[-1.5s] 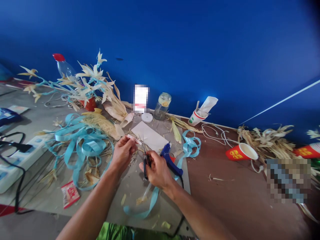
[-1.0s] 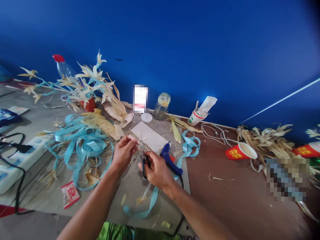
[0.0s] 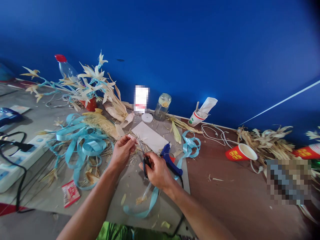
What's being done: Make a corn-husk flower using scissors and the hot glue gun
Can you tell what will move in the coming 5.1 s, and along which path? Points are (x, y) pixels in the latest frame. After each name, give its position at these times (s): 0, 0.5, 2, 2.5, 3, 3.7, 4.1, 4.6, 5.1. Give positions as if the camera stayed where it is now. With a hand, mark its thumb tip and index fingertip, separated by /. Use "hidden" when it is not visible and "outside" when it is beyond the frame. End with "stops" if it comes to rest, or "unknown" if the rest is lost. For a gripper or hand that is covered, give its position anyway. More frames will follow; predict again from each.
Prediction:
black-handled scissors: (143, 155) (143, 159) (154, 143) (152, 134) (152, 134) (156, 132) stops
single corn-husk petal: (135, 139) (132, 139) (135, 140) (137, 140) (137, 140) (142, 139) (151, 138) (157, 134) (150, 142)
corn-husk flower: hidden hidden hidden hidden hidden hidden hidden (135, 137) (142, 144)
left hand: (136, 139)/(134, 141) (133, 137)/(133, 142) (137, 139)/(135, 142) (136, 138)/(136, 140) (136, 139)/(137, 139) (135, 139)/(136, 139) (137, 143)/(137, 142) (137, 140)/(135, 138) (141, 145)/(140, 142)
right hand: (143, 164)/(142, 158) (141, 166)/(141, 159) (151, 151)/(153, 144) (154, 139)/(156, 137) (153, 137)/(155, 136) (149, 137)/(148, 139) (157, 137)/(155, 139) (163, 134)/(161, 136) (157, 140)/(155, 142)

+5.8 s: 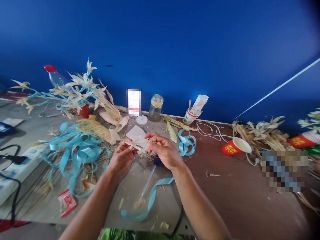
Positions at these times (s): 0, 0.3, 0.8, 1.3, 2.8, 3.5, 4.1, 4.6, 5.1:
single corn-husk petal: (143, 143) (142, 144) (142, 147) (145, 144) (145, 151) (143, 148) (143, 146) (142, 146) (142, 144)
left hand: (134, 147)/(132, 143) (138, 151)/(138, 146) (137, 153)/(139, 150) (136, 151)/(139, 140) (136, 152)/(136, 149) (138, 149)/(138, 149) (137, 149)/(139, 148) (136, 147)/(137, 147) (137, 146)/(137, 146)
right hand: (149, 144)/(150, 148) (146, 142)/(146, 148) (146, 146)/(146, 149) (152, 140)/(152, 142) (146, 146)/(147, 151) (144, 147)/(145, 151) (146, 145)/(146, 150) (144, 146)/(145, 150) (143, 147)/(144, 152)

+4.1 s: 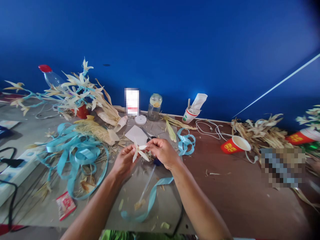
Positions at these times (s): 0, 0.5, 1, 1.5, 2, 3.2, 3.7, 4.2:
blue hot glue gun: (158, 162) (158, 162) (158, 162) (158, 162) (159, 159) (152, 158) (150, 155) (149, 153)
single corn-husk petal: (142, 147) (141, 147) (141, 145) (138, 142) (134, 141) hidden hidden hidden
corn-husk flower: (138, 149) (136, 148) (135, 147) (132, 145) (129, 144) stops
left hand: (136, 150)/(138, 148) (135, 148)/(137, 147) (136, 147)/(136, 146) (132, 145)/(133, 145) (128, 144)/(128, 144) (126, 143)/(126, 143) (129, 144)/(127, 143) (130, 144)/(127, 144)
right hand: (145, 145)/(146, 150) (144, 146)/(145, 150) (142, 147)/(143, 152) (149, 142)/(149, 146) (165, 168)/(167, 156) (152, 167)/(150, 163) (149, 165)/(149, 163) (148, 163)/(149, 164)

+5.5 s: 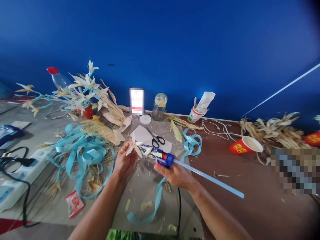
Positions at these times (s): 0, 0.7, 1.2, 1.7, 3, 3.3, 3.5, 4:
blue hot glue gun: (158, 155) (161, 155) (159, 156) hidden (163, 157) (167, 155) (166, 155) (165, 159)
right hand: (155, 165)/(156, 166) (156, 164)/(158, 166) (155, 165)/(159, 172) unknown

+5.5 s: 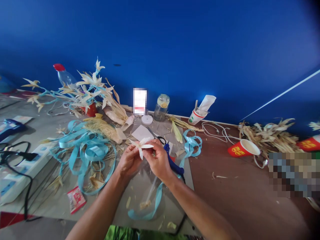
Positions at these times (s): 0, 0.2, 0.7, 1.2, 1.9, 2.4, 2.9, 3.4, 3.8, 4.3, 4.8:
corn-husk flower: (141, 147) (143, 147) (145, 149) (153, 144) (147, 148) (147, 149) (142, 152) (141, 153) (142, 151) (145, 149) (145, 148)
left hand: (140, 147)/(140, 145) (141, 148)/(141, 147) (145, 150)/(144, 149) (142, 146)/(144, 142) (140, 145)/(139, 145) (137, 142)/(137, 141) (140, 147)/(141, 148) (140, 146)/(139, 149) (136, 141)/(141, 143) (141, 145)/(140, 147) (140, 142)/(140, 146)
right hand: (144, 150)/(143, 147) (145, 150)/(142, 148) (147, 150)/(145, 151) (153, 147)/(152, 147) (148, 150)/(146, 148) (146, 153)/(144, 149) (143, 155)/(143, 154) (142, 157)/(142, 156) (143, 155)/(144, 154) (144, 153)/(144, 152) (144, 152)/(146, 152)

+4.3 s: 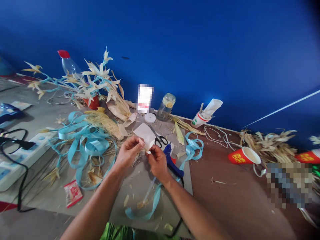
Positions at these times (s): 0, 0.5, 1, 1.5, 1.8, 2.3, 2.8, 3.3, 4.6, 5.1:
corn-husk flower: (148, 148) (148, 147) (149, 146) (149, 145) (149, 145) (150, 144) (150, 143) (153, 141) (152, 148) (150, 150)
left hand: (145, 144)/(142, 146) (144, 140)/(142, 144) (147, 143)/(143, 148) (146, 145)/(144, 151) (147, 144)/(143, 152) (145, 140)/(146, 147) (148, 143)/(147, 148) (152, 150)/(152, 144) (149, 147)/(148, 152) (146, 149)/(147, 151)
right hand: (146, 152)/(146, 151) (146, 151)/(148, 151) (147, 150)/(150, 152) (147, 150)/(149, 151) (147, 149)/(149, 151) (148, 149)/(149, 152) (148, 149)/(149, 153) (151, 146)/(151, 150) (157, 143)/(157, 146) (158, 143)/(161, 147)

